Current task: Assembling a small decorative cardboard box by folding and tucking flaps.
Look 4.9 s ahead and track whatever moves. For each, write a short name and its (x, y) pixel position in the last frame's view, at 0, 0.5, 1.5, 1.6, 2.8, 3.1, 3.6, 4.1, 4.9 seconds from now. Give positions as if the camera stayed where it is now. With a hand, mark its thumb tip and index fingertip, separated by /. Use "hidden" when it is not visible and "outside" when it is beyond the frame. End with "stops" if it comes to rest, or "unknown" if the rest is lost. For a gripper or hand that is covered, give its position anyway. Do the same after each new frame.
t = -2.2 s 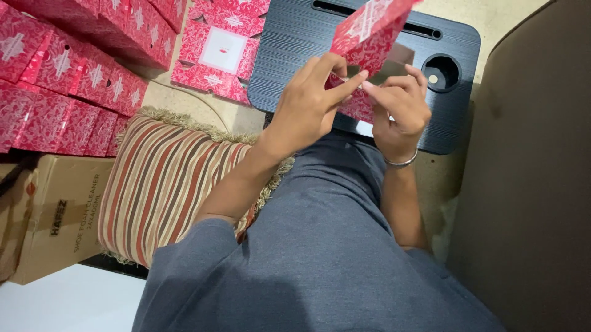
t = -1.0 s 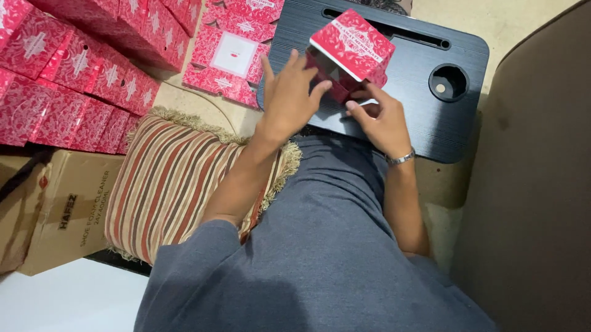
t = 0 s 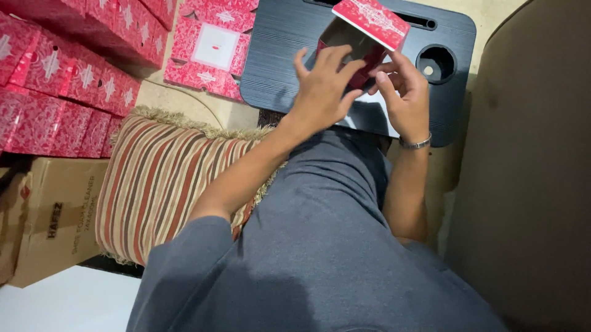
pink patterned cardboard box: (360, 48) (356, 55) (352, 55) (352, 56) (350, 54) (347, 54) (363, 57) stops
left hand: (358, 94)/(358, 68) (351, 83)/(326, 93) (315, 85)/(319, 76) (325, 81)/(321, 88) (335, 84)/(327, 87) (333, 82)/(326, 76) (339, 74)/(331, 62) (337, 63)/(331, 48) (336, 73)/(351, 70)
right hand: (379, 73)/(384, 45) (394, 69)/(394, 46) (350, 78)/(350, 74) (353, 76)/(352, 73) (345, 78)/(343, 71) (344, 80)/(337, 72) (356, 76)/(354, 66) (363, 76)/(360, 65) (360, 78)/(355, 73)

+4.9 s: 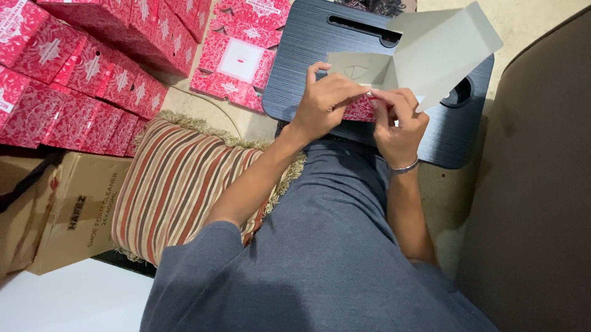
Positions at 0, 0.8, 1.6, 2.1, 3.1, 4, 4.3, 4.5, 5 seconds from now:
pink patterned cardboard box: (380, 79) (387, 84) (372, 84) (371, 86) (362, 118) (354, 133) (353, 133) (355, 132) (356, 123)
left hand: (354, 92)/(369, 90) (369, 107)/(374, 104) (362, 33)/(358, 3) (355, 45)/(354, 19) (355, 78)/(367, 66) (366, 108)/(369, 116) (362, 103)/(374, 110) (360, 98)/(374, 101) (355, 86)/(364, 77)
right hand: (377, 97)/(372, 93) (385, 93)/(385, 98) (475, 96)/(443, 112) (438, 67)/(431, 56) (411, 91)/(412, 85) (364, 114)/(373, 111) (374, 104)/(378, 107) (382, 104)/(389, 105) (401, 97)/(405, 97)

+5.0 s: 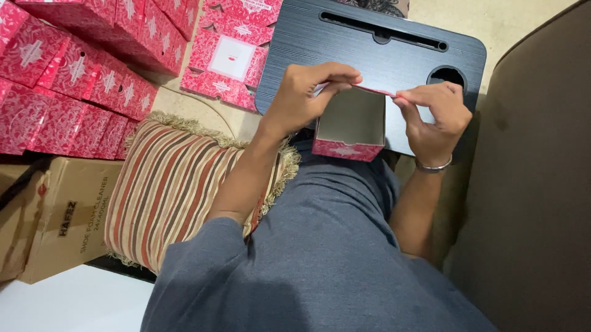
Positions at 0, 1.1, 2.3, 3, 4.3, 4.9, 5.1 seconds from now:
pink patterned cardboard box: (351, 122) (351, 113) (351, 107) (350, 109) (350, 108) (351, 102) (354, 89)
left hand: (349, 84)/(358, 75) (325, 96)/(327, 69) (329, 89)/(327, 66) (327, 92)/(327, 69) (327, 88)/(327, 64) (324, 92)/(330, 61) (319, 84)/(331, 70)
right hand: (395, 94)/(399, 94) (393, 111)/(403, 90) (388, 107)/(399, 82) (385, 106)/(397, 82) (387, 109)/(398, 84) (382, 110)/(391, 86) (381, 101)/(392, 80)

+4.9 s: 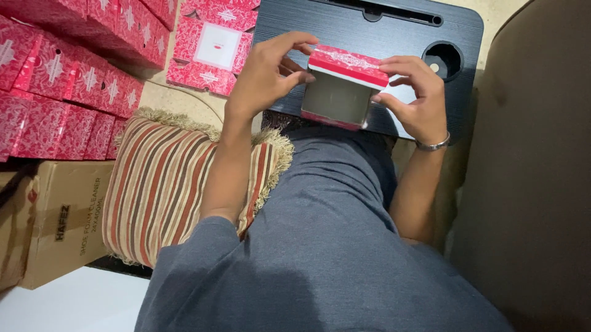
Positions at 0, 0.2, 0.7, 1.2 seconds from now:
pink patterned cardboard box: (342, 87) (344, 73) (346, 67) (344, 63)
left hand: (312, 78)/(316, 44) (308, 69)/(318, 53) (322, 83)/(316, 77) (317, 91)/(311, 91)
right hand: (374, 94)/(383, 67) (374, 84)/(384, 61) (376, 93)/(378, 79) (368, 93)/(370, 89)

